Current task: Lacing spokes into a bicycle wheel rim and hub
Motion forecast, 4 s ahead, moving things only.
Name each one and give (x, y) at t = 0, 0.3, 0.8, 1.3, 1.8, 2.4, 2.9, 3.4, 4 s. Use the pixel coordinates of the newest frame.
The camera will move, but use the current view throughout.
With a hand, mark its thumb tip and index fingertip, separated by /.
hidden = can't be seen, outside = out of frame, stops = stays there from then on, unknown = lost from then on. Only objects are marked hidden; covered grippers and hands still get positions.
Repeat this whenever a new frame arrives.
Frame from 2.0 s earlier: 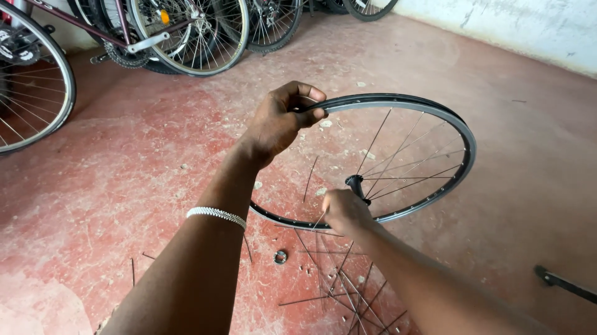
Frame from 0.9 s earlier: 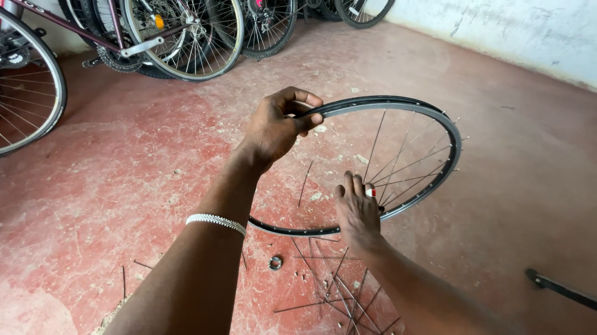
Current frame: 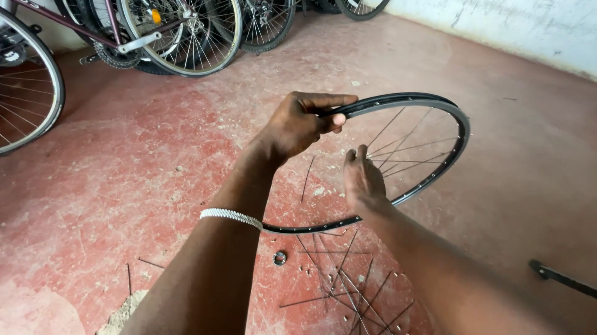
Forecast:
black bicycle wheel rim with spokes: (359, 162) (365, 163) (357, 162) (365, 165) (372, 169) (372, 172) (372, 172) (353, 167) (327, 157)
black wheel hub: hidden hidden hidden hidden (368, 215) (372, 221) (369, 215) (358, 208) (338, 181)
thin metal spoke: hidden hidden hidden hidden (334, 165) (340, 175) hidden hidden (354, 163)
left hand: (343, 121)/(352, 98) (347, 123)/(357, 102) (347, 120)/(355, 100) (349, 126)/(360, 106) (353, 137)/(366, 114) (352, 138)/(364, 117) (351, 138)/(363, 117) (316, 122)/(328, 104) (316, 117)/(310, 117)
right hand: (360, 176)/(357, 160) (362, 177)/(369, 176) (360, 188)/(359, 189) (341, 183)/(345, 182) (345, 196)/(351, 202) (347, 185)/(349, 189) (342, 162)/(341, 169) (318, 210)/(317, 203) (369, 133)/(369, 131)

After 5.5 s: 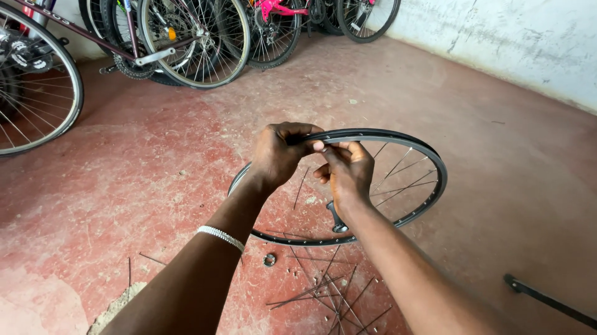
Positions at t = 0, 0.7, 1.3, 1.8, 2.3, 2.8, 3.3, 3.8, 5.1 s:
thin metal spoke: hidden (330, 190) (329, 185) (330, 185) (329, 185) (329, 184) (330, 183) (330, 178) (323, 181)
left hand: (323, 150)/(324, 135) (323, 147)/(328, 138) (327, 149)/(332, 141) (326, 146)/(330, 138) (324, 144)/(329, 136) (325, 144)/(330, 135) (327, 142)/(332, 132) (325, 140)/(334, 131) (330, 136)/(316, 132)
right hand: (320, 146)/(329, 147) (327, 147)/(328, 146) (330, 148)/(331, 147) (325, 144)/(335, 147) (327, 146)/(328, 142) (332, 142)/(323, 144) (332, 143)/(327, 141) (332, 149)/(327, 146) (316, 151)/(311, 149)

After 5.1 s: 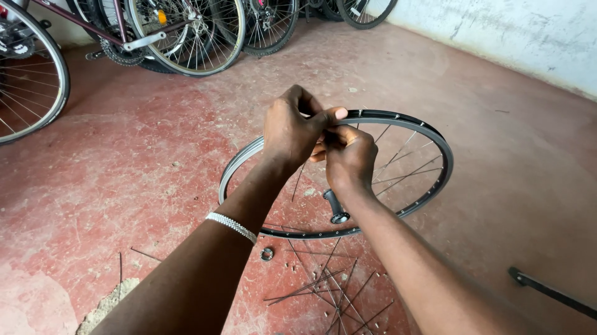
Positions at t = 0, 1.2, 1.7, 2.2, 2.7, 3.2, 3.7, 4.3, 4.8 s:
left hand: (337, 117)/(322, 113) (329, 119)/(329, 114) (328, 120)/(328, 113) (329, 118)/(326, 113) (328, 117)/(331, 112) (326, 116)/(331, 111) (328, 118)/(330, 111) (330, 115)/(334, 111) (336, 139)/(337, 129)

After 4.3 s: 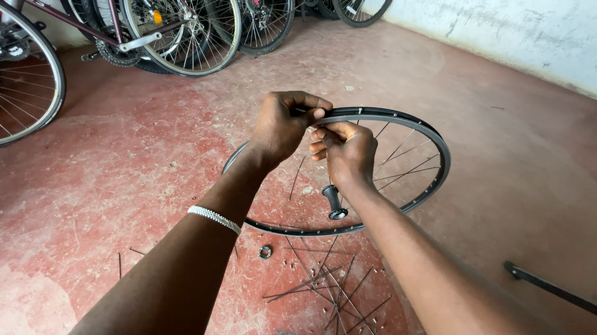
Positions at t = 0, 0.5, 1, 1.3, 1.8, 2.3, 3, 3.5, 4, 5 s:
black bicycle wheel rim with spokes: (336, 171) (338, 171) (343, 172) (347, 173) (338, 170) (341, 173) (327, 173) (333, 171) (318, 176) (336, 212)
black wheel hub: (334, 202) (339, 199) (339, 202) (341, 203) (337, 185) (338, 194) (332, 182) (344, 197) (328, 183) (354, 206)
thin metal spoke: (328, 167) (321, 167) (314, 168) (322, 174) (311, 212) (307, 214) (306, 227) (306, 230) hidden hidden
left hand: (324, 113)/(329, 109) (330, 137)/(331, 127) (330, 155)/(332, 142) (333, 154)/(340, 142) (332, 138)/(334, 129) (334, 131)/(331, 115) (329, 116)/(324, 116) (341, 119)/(335, 117) (329, 118)/(324, 118) (306, 106)/(309, 124)
right hand: (319, 132)/(317, 130) (326, 134)/(319, 134) (315, 172)/(310, 176) (325, 150)/(319, 149) (320, 208)/(324, 217) (314, 222)/(324, 227) (318, 227)/(316, 234) (307, 218)/(307, 219) (339, 207)/(343, 222) (354, 204)/(364, 209)

